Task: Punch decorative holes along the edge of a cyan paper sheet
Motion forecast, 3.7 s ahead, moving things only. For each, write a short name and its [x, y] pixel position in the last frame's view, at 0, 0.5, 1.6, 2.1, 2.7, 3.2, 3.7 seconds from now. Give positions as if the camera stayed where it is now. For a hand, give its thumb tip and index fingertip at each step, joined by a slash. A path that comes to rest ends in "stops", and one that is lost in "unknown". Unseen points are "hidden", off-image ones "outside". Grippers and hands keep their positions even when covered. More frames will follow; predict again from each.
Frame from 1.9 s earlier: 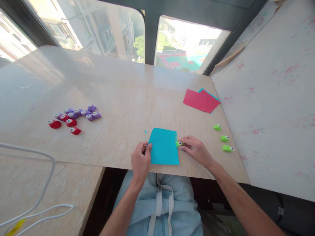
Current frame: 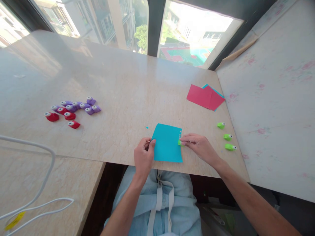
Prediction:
green craft punch: [181, 143] [181, 142] [181, 141] [182, 142] [194, 141] [215, 132] hidden
right hand: [182, 142]/[179, 141] [181, 141]/[184, 142] [177, 143]/[184, 140] [182, 144]/[182, 139] [195, 141]/[193, 139] [217, 134]/[214, 131] [201, 123]/[200, 120]

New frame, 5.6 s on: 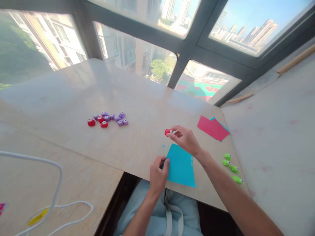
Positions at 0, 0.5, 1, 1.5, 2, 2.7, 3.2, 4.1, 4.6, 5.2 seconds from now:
cyan paper sheet: [180, 167] [182, 164] [184, 165] [183, 164] [184, 163] stops
red craft punch: [169, 132] [196, 165] [197, 166] [197, 165] [197, 166] [197, 165] [197, 165] [196, 165] [197, 165] [199, 167]
left hand: [168, 159]/[168, 161] [172, 159]/[168, 160] [174, 159]/[171, 161] [174, 159]/[171, 161] [175, 159]/[171, 160] stops
right hand: [168, 135]/[170, 134] [197, 167]/[196, 165] [200, 162]/[197, 162] [197, 161]/[194, 163] [198, 162]/[195, 163] [198, 162]/[194, 163] [196, 163]/[196, 164] [193, 163]/[197, 163] [201, 160]/[198, 161] [200, 169]/[198, 166]

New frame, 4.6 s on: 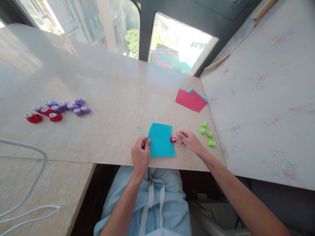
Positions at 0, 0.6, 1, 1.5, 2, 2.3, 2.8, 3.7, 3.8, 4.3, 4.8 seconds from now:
red craft punch: [173, 140] [175, 141] [173, 142] [175, 143] [178, 141] [175, 143] [173, 142] [174, 142] [175, 141] [177, 140] [182, 139]
right hand: [176, 134]/[176, 136] [176, 142]/[174, 140] [173, 145]/[172, 141] [176, 146]/[173, 141] [178, 144]/[176, 139] [176, 147]/[173, 142] [175, 145]/[171, 141] [175, 145]/[173, 141] [176, 145]/[174, 141] [178, 143]/[177, 139] [183, 141]/[182, 137]

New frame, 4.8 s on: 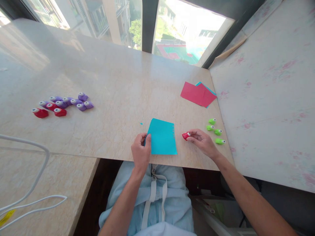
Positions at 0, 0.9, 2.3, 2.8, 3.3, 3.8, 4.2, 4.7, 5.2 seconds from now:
cyan paper sheet: [162, 137] [162, 138] [161, 137] [167, 135] [177, 139] [172, 142] [171, 141] [151, 123] [155, 129]
red craft punch: [186, 136] [205, 127] [209, 127] stops
left hand: [150, 135]/[149, 136] [150, 134]/[148, 136] [147, 133]/[145, 134] [163, 144]/[157, 133] [174, 144]/[177, 143] [172, 143]/[174, 146] [168, 141]/[171, 145] [149, 131]/[152, 127] [168, 140]/[167, 140]
right hand: [188, 138]/[187, 134] [204, 127]/[204, 128] [179, 136]/[176, 139] [181, 136]/[177, 140] [180, 140]/[175, 144] [176, 141]/[174, 146] [175, 140]/[173, 145] [183, 138]/[181, 143] [194, 137]/[194, 135]

